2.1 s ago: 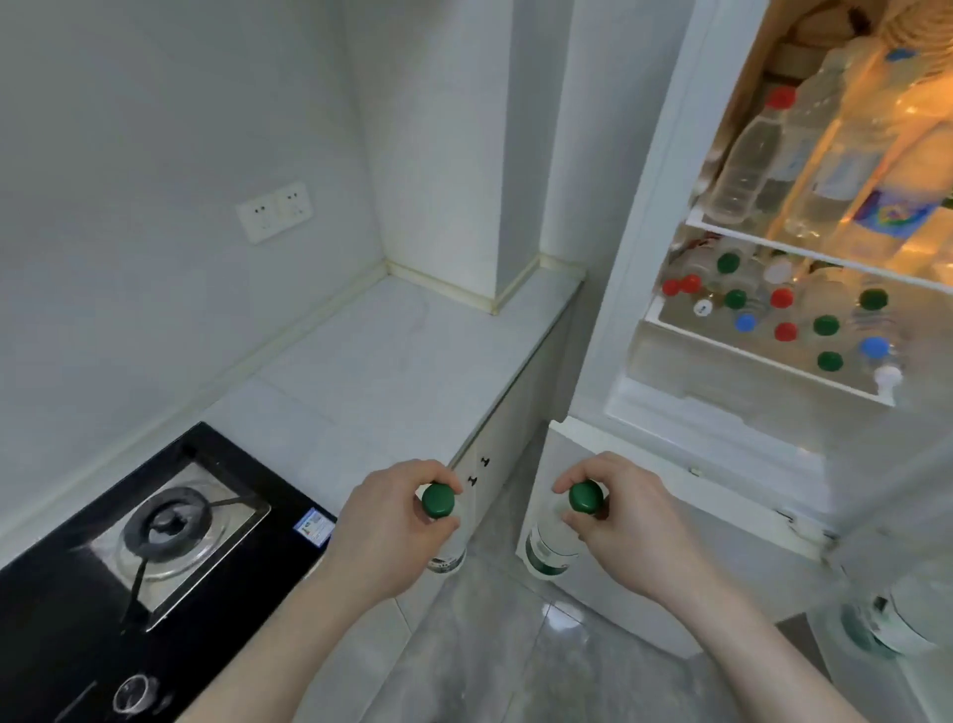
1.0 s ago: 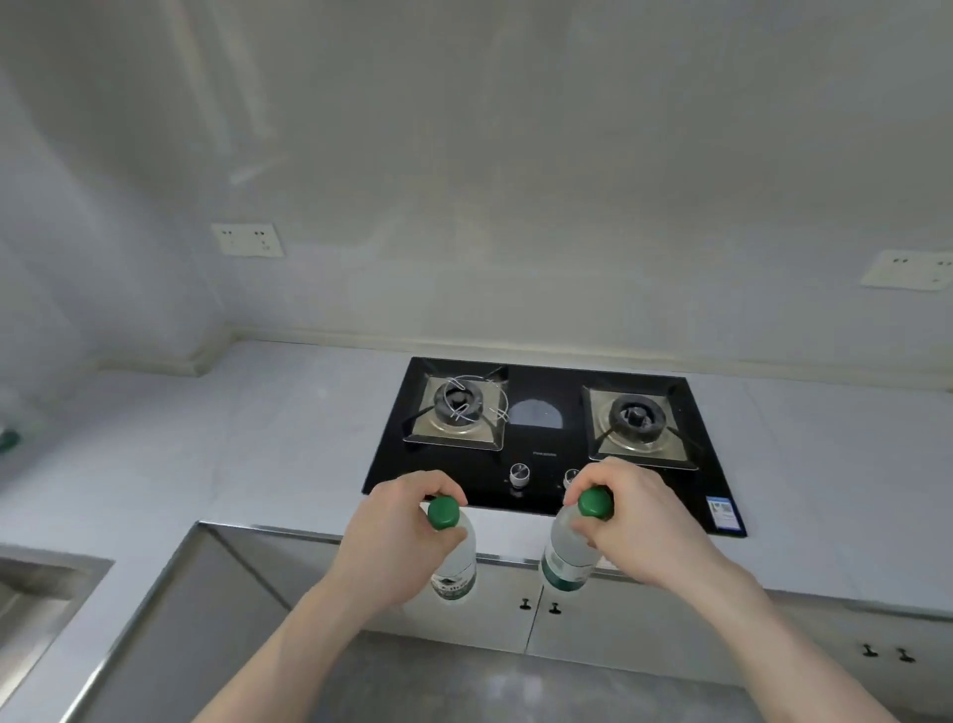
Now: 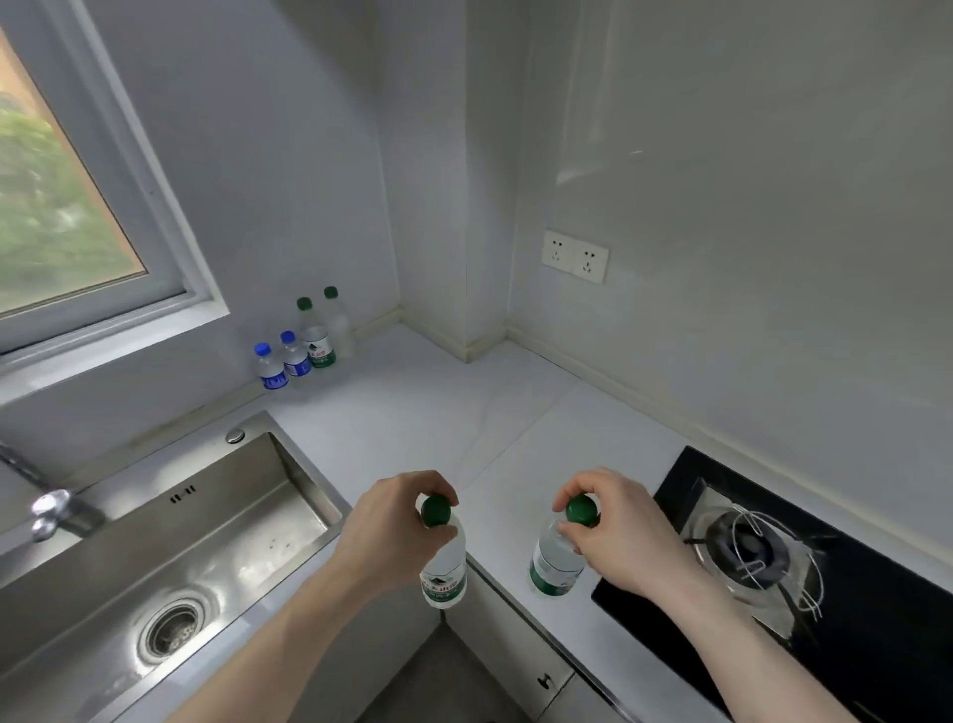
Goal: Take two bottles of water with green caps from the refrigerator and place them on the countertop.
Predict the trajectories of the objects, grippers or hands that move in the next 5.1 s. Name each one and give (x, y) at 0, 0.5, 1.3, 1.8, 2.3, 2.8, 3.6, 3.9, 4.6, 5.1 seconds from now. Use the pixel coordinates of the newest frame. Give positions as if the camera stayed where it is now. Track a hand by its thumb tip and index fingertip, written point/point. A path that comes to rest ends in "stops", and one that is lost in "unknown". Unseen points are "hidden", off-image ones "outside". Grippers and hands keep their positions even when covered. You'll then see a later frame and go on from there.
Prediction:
green-capped water bottle: (442, 558) (406, 484) (365, 407) (374, 387) (377, 349) (372, 323) (361, 308) stops
green-capped water bottle: (563, 550) (506, 455) (432, 380) (427, 377) (417, 349) (403, 322) (376, 298) stops
left hand: (448, 523)/(455, 501) (409, 448)/(409, 432) (360, 371)/(369, 358) (365, 363)/(369, 344) (361, 326)/(371, 309) (357, 301)/(366, 286) (341, 289)/(347, 266) (321, 292)/(326, 268) (350, 346)/(355, 322) (520, 391)/(539, 367)
right hand: (560, 526)/(559, 514) (504, 439)/(498, 430) (431, 366)/(423, 357) (423, 375)/(428, 355) (419, 343)/(421, 328) (404, 314)/(408, 302) (379, 295)/(378, 281) (378, 297)/(378, 270) (397, 344)/(394, 314) (578, 424)/(588, 383)

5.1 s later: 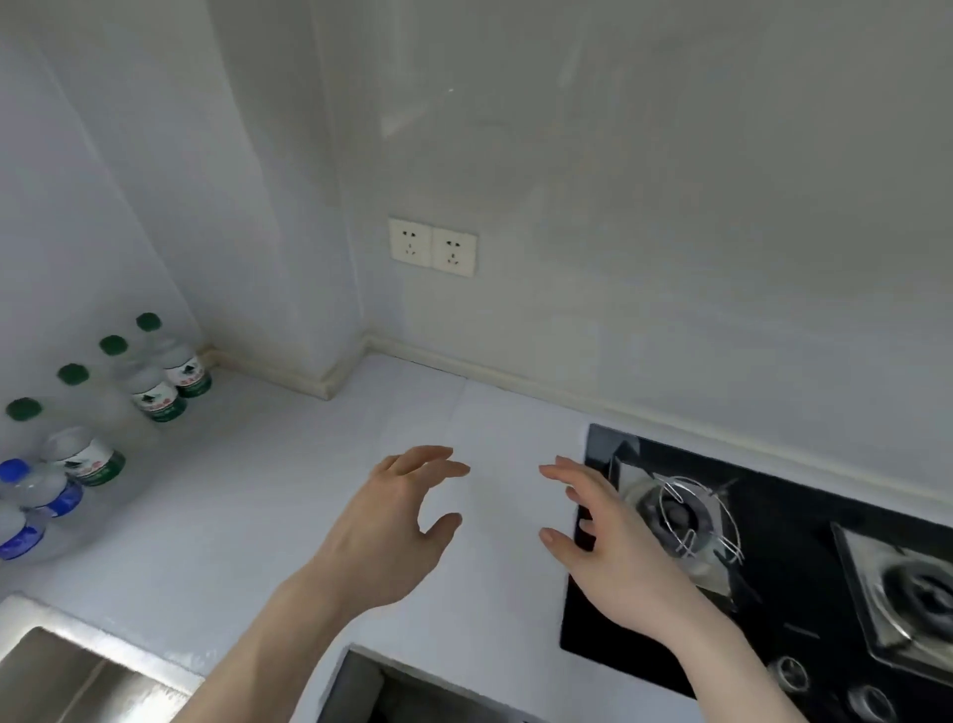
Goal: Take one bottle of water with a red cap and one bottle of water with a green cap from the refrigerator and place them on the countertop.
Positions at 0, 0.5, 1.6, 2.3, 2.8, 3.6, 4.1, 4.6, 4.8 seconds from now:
left hand: (454, 506)/(469, 459) (849, 680)/(891, 644) unknown
right hand: (544, 528)/(541, 466) outside unknown

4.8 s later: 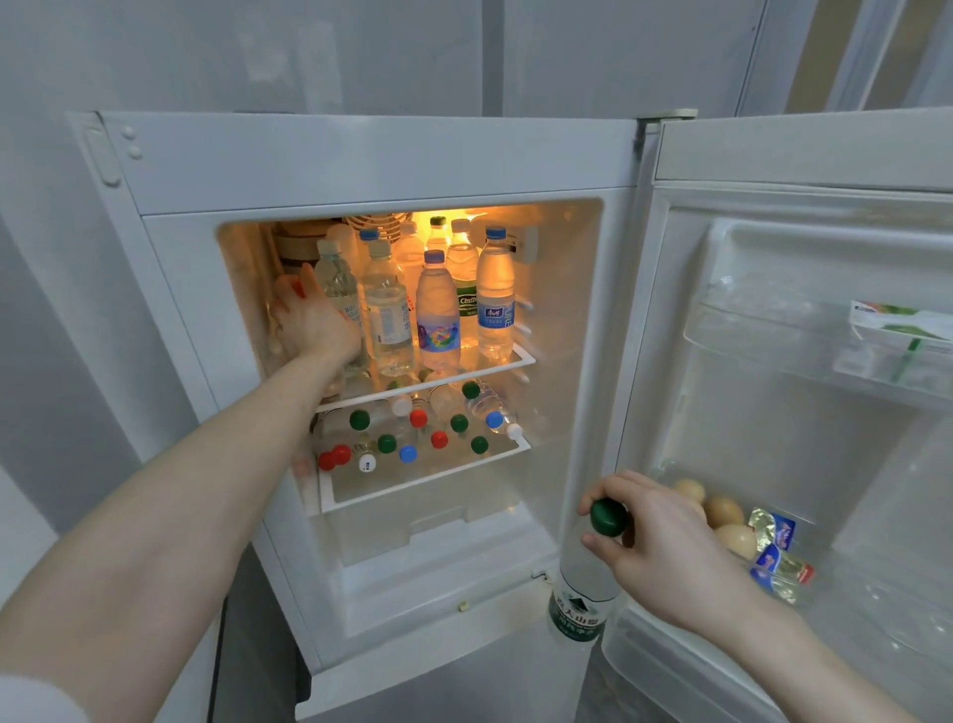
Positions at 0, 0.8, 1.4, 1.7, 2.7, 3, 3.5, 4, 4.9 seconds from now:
red-capped water bottle: (310, 328) (390, 474) outside outside hidden hidden hidden hidden hidden
green-capped water bottle: (588, 574) (523, 578) outside outside hidden hidden hidden hidden hidden
left hand: (346, 319)/(307, 274) (396, 434)/(391, 401) outside outside unknown
right hand: (586, 535)/(585, 518) (516, 543)/(516, 520) outside outside unknown

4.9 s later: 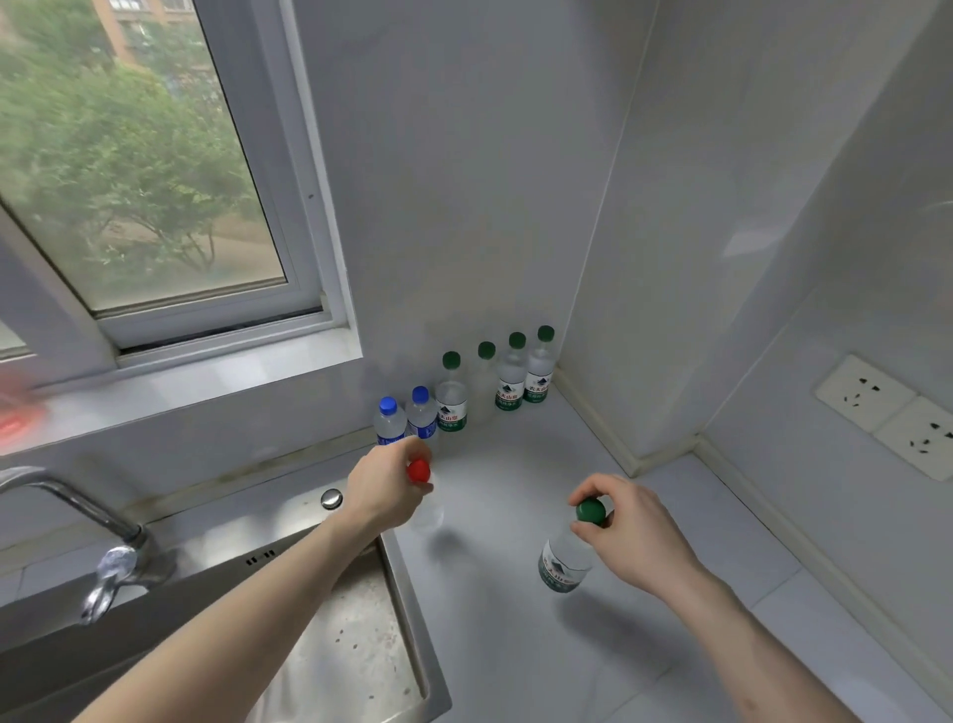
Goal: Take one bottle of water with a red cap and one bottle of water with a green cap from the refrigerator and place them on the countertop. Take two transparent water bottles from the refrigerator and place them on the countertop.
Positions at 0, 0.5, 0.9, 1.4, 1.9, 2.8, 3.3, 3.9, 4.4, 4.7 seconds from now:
red-capped water bottle: (424, 501) (407, 454) (405, 450) (405, 452) (400, 453) (400, 453) hidden hidden hidden hidden
green-capped water bottle: (570, 549) (508, 469) (459, 438) (438, 430) (436, 434) (436, 434) hidden hidden hidden hidden
left hand: (429, 484)/(428, 462) (403, 430)/(406, 420) (396, 426)/(401, 413) (396, 424)/(399, 410) (379, 465)/(391, 438) outside/(804, 717) outside unknown
right hand: (574, 522)/(574, 508) (507, 447)/(504, 432) (458, 411)/(454, 401) (431, 403)/(428, 393) (442, 439)/(439, 397) outside unknown

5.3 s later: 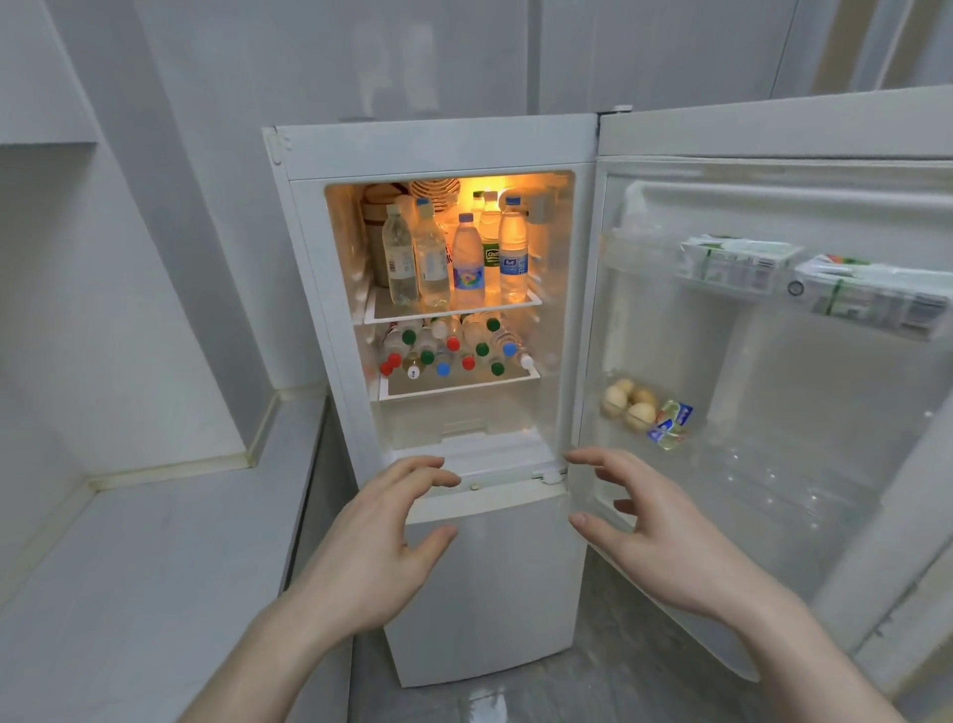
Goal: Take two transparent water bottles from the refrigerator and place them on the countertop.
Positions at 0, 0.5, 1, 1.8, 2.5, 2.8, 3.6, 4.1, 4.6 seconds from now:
clear bottle with pale cap: (399, 258) (399, 258) (399, 258) (400, 259) (396, 264) (391, 271) (203, 528) outside outside
clear bottle with pale cap: (432, 256) (432, 256) (432, 256) (431, 257) (432, 263) (438, 263) (287, 458) (174, 600) outside
left hand: (455, 521)/(461, 479) (403, 384)/(410, 356) (406, 296)/(408, 271) (405, 231)/(383, 210) (406, 253)/(388, 235) (400, 261)/(386, 236) (212, 495)/(177, 464) (84, 710)/outside outside
right hand: (574, 513)/(567, 455) (480, 386)/(480, 349) (451, 304)/(454, 271) (422, 235)/(435, 205) (416, 251)/(431, 228) (420, 247)/(440, 218) (270, 447)/(260, 404) (167, 600)/(120, 556) outside

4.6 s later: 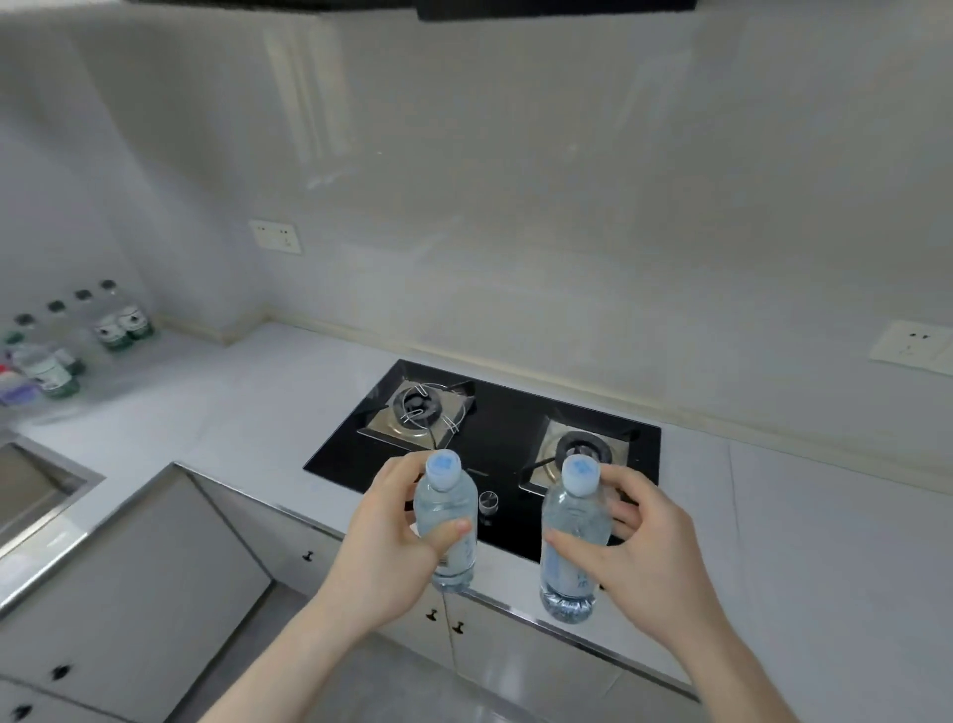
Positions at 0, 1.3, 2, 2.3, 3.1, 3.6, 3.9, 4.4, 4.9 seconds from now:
clear bottle with pale cap: (445, 520) (60, 433) (98, 382) (108, 389) (85, 373) (73, 355) (68, 346) (63, 343) (54, 339)
clear bottle with pale cap: (573, 538) (195, 405) (224, 367) (219, 368) (162, 363) (138, 355) (135, 352) (130, 346) (120, 338)
left hand: (465, 518)/(454, 461) (84, 432)/(61, 394) (114, 382)/(91, 366) (121, 390)/(95, 376) (101, 379)/(81, 365) (87, 359)/(67, 342) (76, 347)/(59, 331) (62, 342)/(54, 328) (51, 340)/(48, 326)
right hand: (546, 545)/(574, 480) (165, 405)/(180, 367) (207, 371)/(219, 342) (203, 374)/(213, 345) (155, 369)/(158, 349) (133, 358)/(133, 342) (129, 354)/(130, 338) (124, 347)/(124, 330) (111, 339)/(116, 324)

